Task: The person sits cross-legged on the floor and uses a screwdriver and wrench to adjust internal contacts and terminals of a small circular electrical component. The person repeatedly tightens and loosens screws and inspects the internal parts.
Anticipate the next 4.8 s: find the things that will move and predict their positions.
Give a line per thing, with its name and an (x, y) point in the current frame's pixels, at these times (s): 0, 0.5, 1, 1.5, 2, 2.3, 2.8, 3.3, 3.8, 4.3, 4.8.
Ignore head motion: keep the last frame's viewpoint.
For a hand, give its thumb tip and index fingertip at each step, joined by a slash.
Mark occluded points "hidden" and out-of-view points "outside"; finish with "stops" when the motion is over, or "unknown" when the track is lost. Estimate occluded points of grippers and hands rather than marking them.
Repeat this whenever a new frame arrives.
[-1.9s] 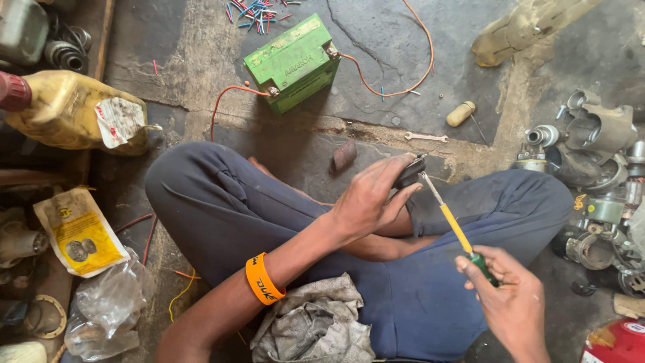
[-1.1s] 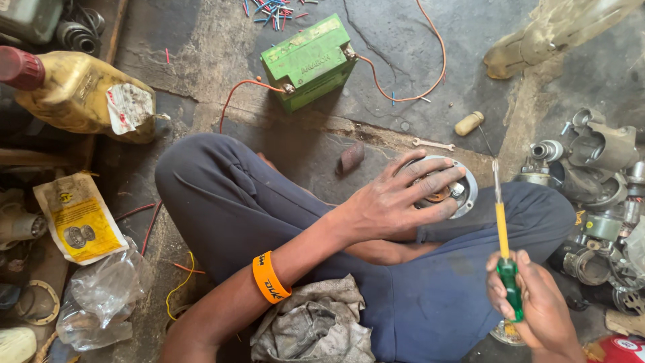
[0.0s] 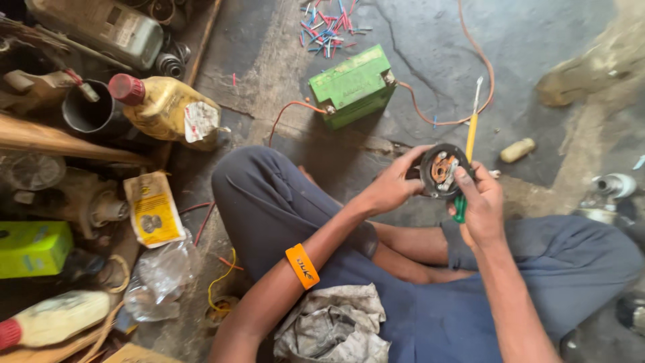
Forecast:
round black electrical component: (443, 170) (444, 176) (434, 178) (434, 180) (433, 180) (439, 177) (443, 179) (445, 180) (446, 179) (445, 179) (440, 175)
green and yellow screwdriver: (470, 149) (463, 144) (452, 147) (451, 147) (449, 148) (451, 148) (451, 151) stops
left hand: (429, 186)/(443, 148) (442, 180)/(442, 150) (434, 175)/(430, 155) (434, 174)/(431, 156) (432, 174)/(431, 155) (444, 170)/(443, 154) (450, 172)/(449, 151) (448, 174)/(449, 152) (443, 175)/(445, 153) (440, 171)/(442, 157) (435, 163)/(438, 154)
right hand: (457, 169)/(453, 166) (462, 172)/(451, 161) (450, 173)/(440, 162) (449, 174)/(440, 164) (449, 175)/(439, 164) (457, 173)/(443, 163) stops

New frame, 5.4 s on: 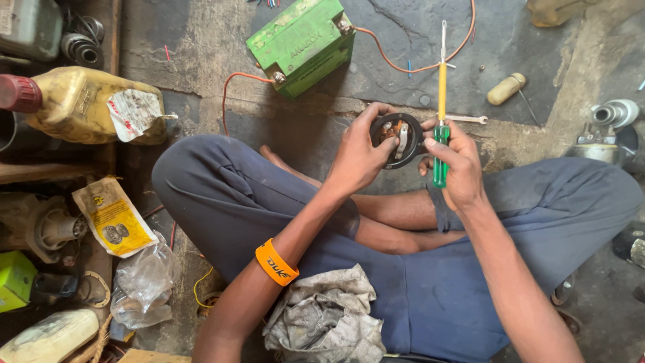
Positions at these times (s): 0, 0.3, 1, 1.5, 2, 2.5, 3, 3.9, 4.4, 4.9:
round black electrical component: (397, 139) (395, 141) (413, 161) (395, 135) (403, 144) (400, 144) (404, 146) (381, 182) (345, 105) (340, 105)
green and yellow screwdriver: (441, 104) (442, 105) (419, 110) (414, 102) (423, 103) (427, 106) (421, 106) (441, 119) (409, 144) (403, 144)
left hand: (395, 139)/(392, 115) (396, 142)/(395, 117) (415, 169)/(431, 138) (400, 138)/(405, 115) (403, 149)/(414, 121) (400, 148)/(416, 118) (403, 151)/(416, 122) (377, 181)/(413, 160) (349, 93)/(351, 80) (345, 90)/(344, 81)
right hand: (429, 141)/(424, 128) (428, 140)/(422, 129) (419, 153)/(431, 136) (422, 154)/(430, 132) (433, 145)/(444, 129) (436, 146)/(442, 128) (428, 146)/(437, 129) (450, 156)/(457, 128) (426, 165)/(428, 146) (435, 142)/(437, 131)

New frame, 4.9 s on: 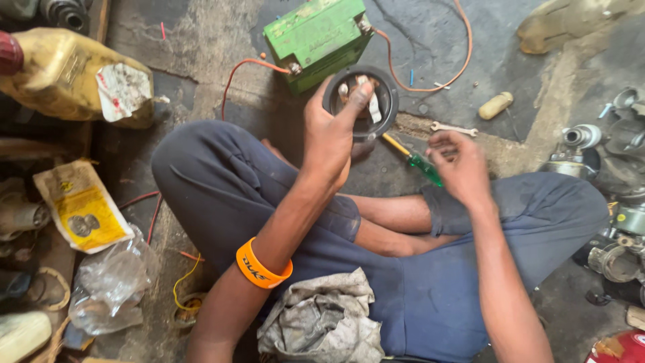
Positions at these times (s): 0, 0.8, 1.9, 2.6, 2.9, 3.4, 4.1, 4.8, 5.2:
round black electrical component: (361, 103) (374, 114) (386, 123) (390, 120) (392, 120) (395, 120) (392, 122) (393, 124) (391, 132)
left hand: (369, 89)/(366, 80) (384, 102)/(380, 100) (392, 130)/(379, 113) (391, 130)/(382, 107) (392, 132)/(387, 108) (394, 132)/(391, 106) (395, 129)/(384, 109) (396, 129)/(386, 109) (399, 132)/(392, 120)
right hand: (432, 151)/(433, 141) (476, 93)/(474, 91) (402, 126)/(402, 119) (399, 123)/(401, 115) (403, 120)/(401, 116) (407, 120)/(408, 116) (403, 121)/(406, 113) (404, 123)/(406, 119) (414, 124)/(413, 114)

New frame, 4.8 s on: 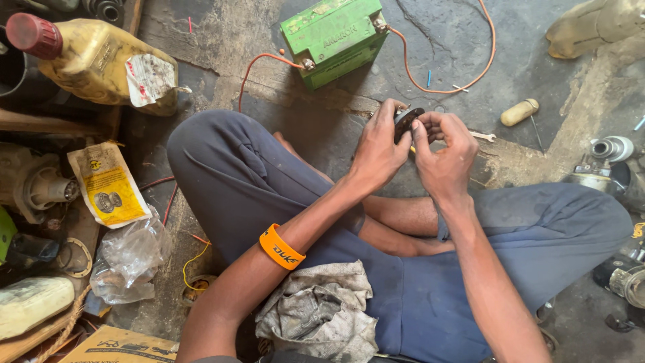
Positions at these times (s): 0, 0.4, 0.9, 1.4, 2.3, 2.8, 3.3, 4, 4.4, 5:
round black electrical component: (407, 124) (405, 132) (403, 133) (402, 132) (396, 115) (403, 118) (404, 122) stops
small silver wrench: (476, 134) (476, 134) (476, 134) (469, 135) (461, 135) (455, 134) (453, 137) (435, 148) (431, 137) (442, 126)
left hand: (410, 129)/(401, 109) (414, 132)/(407, 120) (412, 130)/(404, 122) (408, 115)/(410, 122) (388, 98)/(394, 99) (396, 122)/(396, 96) (400, 123)/(399, 99) (400, 124)/(399, 100) (404, 126)/(401, 102) (404, 131)/(407, 108)
right hand: (418, 123)/(420, 119) (427, 124)/(426, 114) (420, 126)/(419, 117) (457, 115)/(459, 103) (458, 141)/(460, 128) (452, 136)/(455, 131) (450, 142)/(454, 130) (438, 137)/(438, 121) (429, 135)/(427, 126) (443, 132)/(437, 127)

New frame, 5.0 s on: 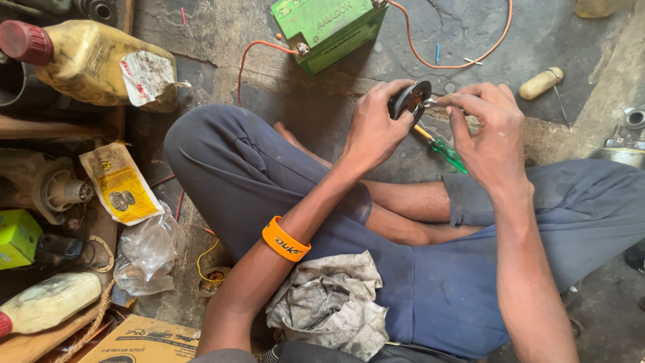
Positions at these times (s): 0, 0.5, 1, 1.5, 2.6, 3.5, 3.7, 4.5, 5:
small silver wrench: (448, 104) (454, 109) (452, 114) (430, 109) (447, 109) (449, 111) (443, 111) (445, 115) (432, 111)
left hand: (409, 110)/(411, 84) (408, 110)/(413, 85) (403, 112)/(411, 87) (403, 107)/(396, 82) (406, 111)/(407, 87) (404, 114)/(408, 91) (404, 114)/(402, 91) (408, 117)/(402, 97) (406, 108)/(398, 88)
right hand: (451, 110)/(444, 104) (443, 113)/(442, 100) (441, 113)/(440, 102) (428, 111)/(422, 115) (453, 113)/(443, 100) (449, 113)/(441, 103) (442, 116)/(439, 106) (435, 119)/(435, 103) (425, 115)/(430, 103)

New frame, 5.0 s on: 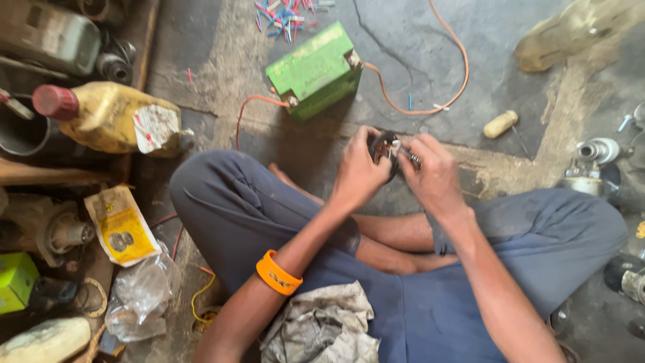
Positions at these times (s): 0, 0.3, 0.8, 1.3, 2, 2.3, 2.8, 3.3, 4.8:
round black electrical component: (384, 153) (395, 149) (406, 153) (390, 153) (412, 156) (398, 151) (389, 161) stops
small silver wrench: (406, 153) (410, 153) (416, 164) (398, 154) (421, 172) (420, 160) (427, 160) (417, 166) (428, 159)
left hand: (385, 152)/(377, 136) (389, 159)/(388, 131) (396, 164)/(403, 135) (389, 161)/(385, 134) (394, 162)/(411, 141) (393, 156)/(394, 129) (389, 162)/(395, 151) (391, 162)/(396, 155) (389, 162)/(395, 141)
right hand: (401, 157)/(404, 147) (407, 151)/(410, 149) (412, 150)/(406, 157) (399, 159)/(401, 158) (427, 150)/(424, 159) (419, 148)/(412, 160) (426, 162)/(417, 152) (417, 166)/(410, 156) (422, 157)/(420, 150)

